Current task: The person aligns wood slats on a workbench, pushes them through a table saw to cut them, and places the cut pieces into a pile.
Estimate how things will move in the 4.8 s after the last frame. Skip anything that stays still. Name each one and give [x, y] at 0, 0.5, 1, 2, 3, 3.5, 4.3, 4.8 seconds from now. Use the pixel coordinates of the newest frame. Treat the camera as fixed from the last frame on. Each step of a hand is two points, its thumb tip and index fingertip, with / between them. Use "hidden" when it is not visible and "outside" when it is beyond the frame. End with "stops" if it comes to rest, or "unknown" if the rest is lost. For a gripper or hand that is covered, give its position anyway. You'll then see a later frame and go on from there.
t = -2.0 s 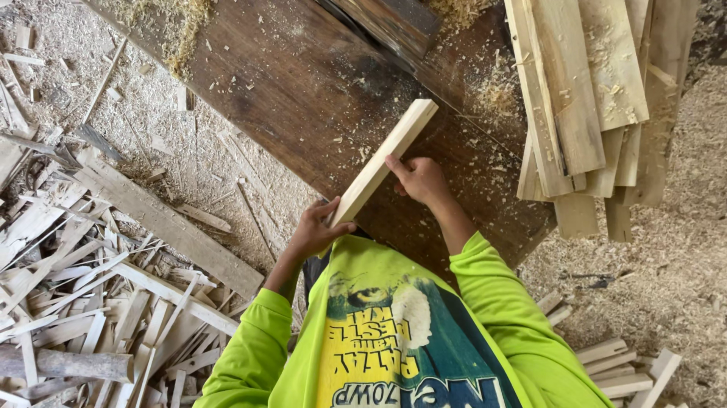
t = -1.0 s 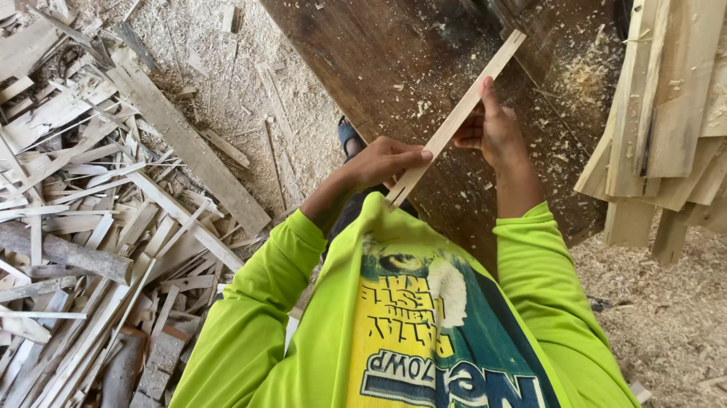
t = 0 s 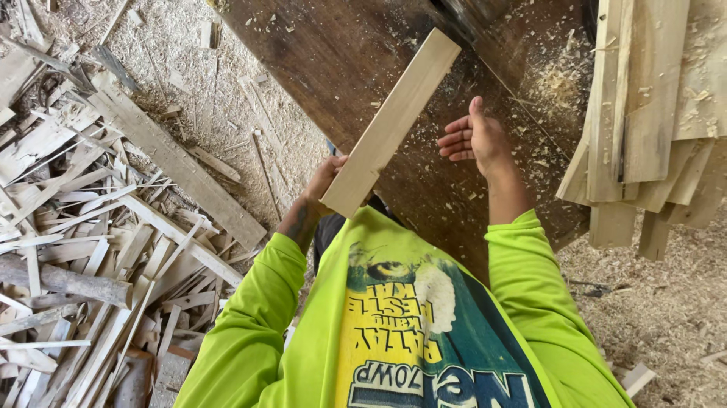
pale wooden slat: [391, 124] [402, 124] [420, 131] [410, 98] [362, 25] [353, 16] [347, 92] [386, 55]
left hand: [344, 158]/[371, 167] [364, 170]/[377, 176] [389, 187]/[382, 165] [368, 155]/[361, 121] [343, 69]/[332, 43] [336, 57]/[324, 27] [339, 131]/[325, 100] [382, 85]/[372, 57]
right hand: [482, 98]/[451, 130] [472, 116]/[445, 146] [453, 122]/[431, 152] [427, 75]/[426, 102] outside/[383, 25] outside/[376, 17] [352, 103]/[328, 76] [423, 30]/[416, 57]

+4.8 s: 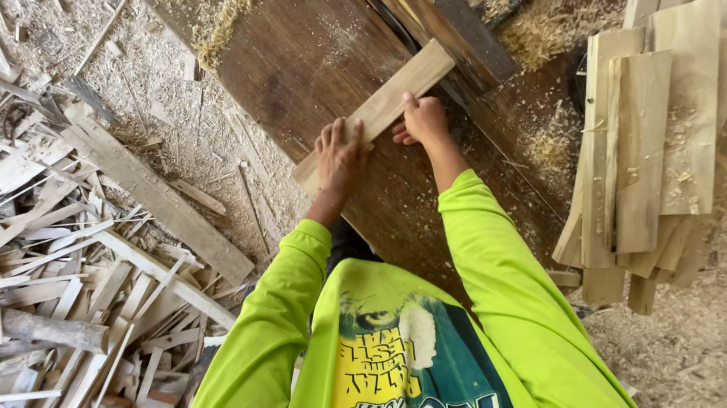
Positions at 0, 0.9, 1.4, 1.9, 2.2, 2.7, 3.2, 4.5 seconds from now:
pale wooden slat: [373, 118] [356, 84] [345, 120] [511, 281] [570, 391] hidden hidden hidden
short pale wooden slat: [641, 152] [641, 152] [641, 152] [641, 152] [641, 152] [640, 131] [464, 239] [385, 69]
long slat with split end: [601, 147] [601, 147] [601, 147] [601, 147] [601, 147] [577, 159] [559, 139] [559, 139]
left hand: [370, 148]/[359, 122] [352, 114]/[339, 88] [342, 152]/[332, 133] [478, 301]/[493, 277] [597, 193]/[583, 153] [625, 188]/[583, 133] [438, 263]/[448, 224] [373, 113]/[362, 84]
right hand: [408, 94]/[402, 116] [384, 60]/[381, 86] [415, 147]/[419, 158] [483, 289]/[469, 279] [574, 402]/[560, 391] [489, 347]/[478, 342] [537, 310]/[528, 313] [404, 56]/[396, 85]

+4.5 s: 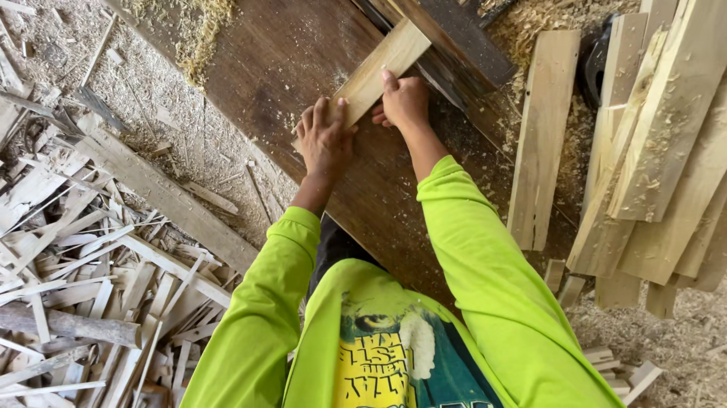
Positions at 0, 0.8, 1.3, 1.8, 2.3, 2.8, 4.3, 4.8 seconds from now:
short pale wooden slat: [363, 87] [337, 69] [337, 137] [399, 116] [385, 101] [363, 72] hidden hidden
long slat with split end: [543, 141] [543, 141] [543, 141] [543, 141] [543, 141] [543, 141] [543, 141] [490, 221]
left hand: [356, 130]/[343, 101] [342, 110]/[326, 80] [327, 178]/[311, 149] [401, 147]/[392, 119] [382, 129]/[372, 104] [364, 107]/[354, 78] [519, 313]/[524, 286] [484, 278]/[470, 246]
right hand: [385, 69]/[380, 98] [368, 49]/[366, 79] [342, 153]/[322, 130] [431, 95]/[422, 115] [410, 78]/[403, 103] [389, 50]/[386, 80] [585, 305]/[596, 295] [457, 282]/[453, 273]

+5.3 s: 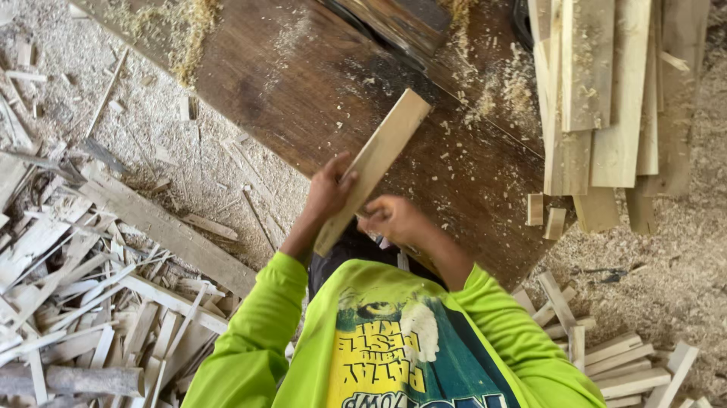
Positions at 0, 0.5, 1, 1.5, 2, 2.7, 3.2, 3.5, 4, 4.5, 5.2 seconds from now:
long slat with split end: [373, 170] [354, 125] [332, 102] [323, 87] [317, 66] [352, 109] [352, 102] [339, 88] [323, 79] [275, 108] [381, 198]
left hand: [363, 174]/[353, 152] [357, 145]/[343, 119] [333, 113]/[319, 87] [325, 99]/[312, 73] [319, 83]/[303, 64] [348, 136]/[347, 115] [351, 120]/[349, 103] [337, 110]/[335, 90] [321, 95]/[317, 78] [280, 128]/[279, 114] [373, 226]/[376, 209]
right hand: [364, 224]/[372, 212] [379, 95]/[378, 118] [352, 58]/[353, 84] [341, 44]/[344, 73] [324, 31]/[329, 56] [380, 86]/[388, 111] [379, 66]/[378, 90] [366, 54]/[363, 80] [347, 43]/[347, 66] [401, 86]/[408, 95] [532, 229]/[547, 231]

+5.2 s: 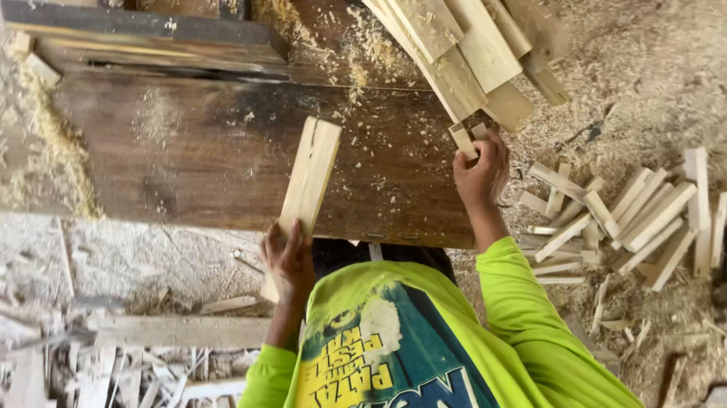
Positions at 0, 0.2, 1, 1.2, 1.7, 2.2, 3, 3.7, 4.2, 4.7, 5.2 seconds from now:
long slat with split end: [301, 206] [319, 185] [641, 255] [685, 277] hidden hidden hidden hidden hidden hidden hidden
short knotted wooden slat: [426, 17] [426, 17] [426, 17] outside [419, 50] [314, 183] [325, 184] [327, 165] [346, 157] [303, 132] [262, 116]
small wooden offcut block: [462, 141] [485, 142] hidden hidden hidden hidden hidden hidden hidden hidden hidden
small wooden offcut block: [480, 134] [500, 135] hidden hidden hidden hidden hidden hidden hidden hidden hidden
left hand: [308, 236]/[301, 219] [317, 223]/[310, 204] [464, 57]/[417, 27] outside [448, 113]/[390, 89] [334, 213]/[336, 207] [341, 231]/[354, 204] [324, 210]/[356, 190] [364, 208]/[329, 184] [315, 177]/[300, 159] [279, 159]/[267, 145]
right hand: [467, 154]/[480, 149] [482, 146]/[495, 142] [632, 256]/[614, 239] [689, 286]/[664, 281] [528, 190]/[525, 203] [464, 230]/[478, 239] [333, 177]/[331, 169] [347, 154]/[341, 152] [356, 143]/[346, 145] [319, 118]/[332, 137] [279, 96]/[292, 117]

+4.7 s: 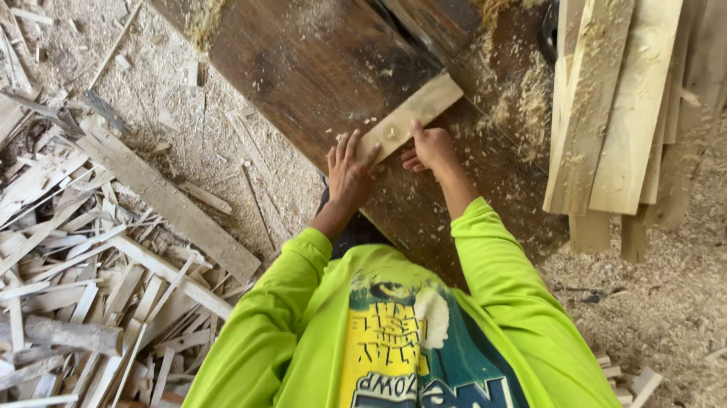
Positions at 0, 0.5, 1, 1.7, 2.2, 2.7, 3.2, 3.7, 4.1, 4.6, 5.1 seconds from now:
short knotted wooden slat: [400, 125] [371, 87] [355, 52] [323, 16] [353, 102] [372, 80] [351, 55] [328, 41] [463, 223] outside hidden
long sawdust-covered wooden slat: [588, 104] [588, 104] [588, 104] [588, 104] [588, 104] [588, 104] [588, 104] [588, 104] [588, 104] [587, 151] [496, 156]
left hand: [378, 167]/[378, 144] [355, 130]/[353, 111] [334, 101]/[332, 82] [325, 88]/[319, 71] [351, 131]/[347, 104] [375, 104]/[366, 80] [353, 85]/[343, 60] [332, 78]/[327, 57] [428, 212]/[443, 182] [568, 168]/[559, 168] [458, 179]/[469, 185]
right hand: [415, 122]/[410, 143] [391, 80]/[386, 103] [368, 47]/[363, 75] [323, 26]/[335, 37] [373, 97]/[384, 98] [396, 63]/[391, 92] [370, 40]/[368, 72] [345, 49]/[360, 64] [428, 240]/[443, 200] outside [577, 293]/[596, 288]

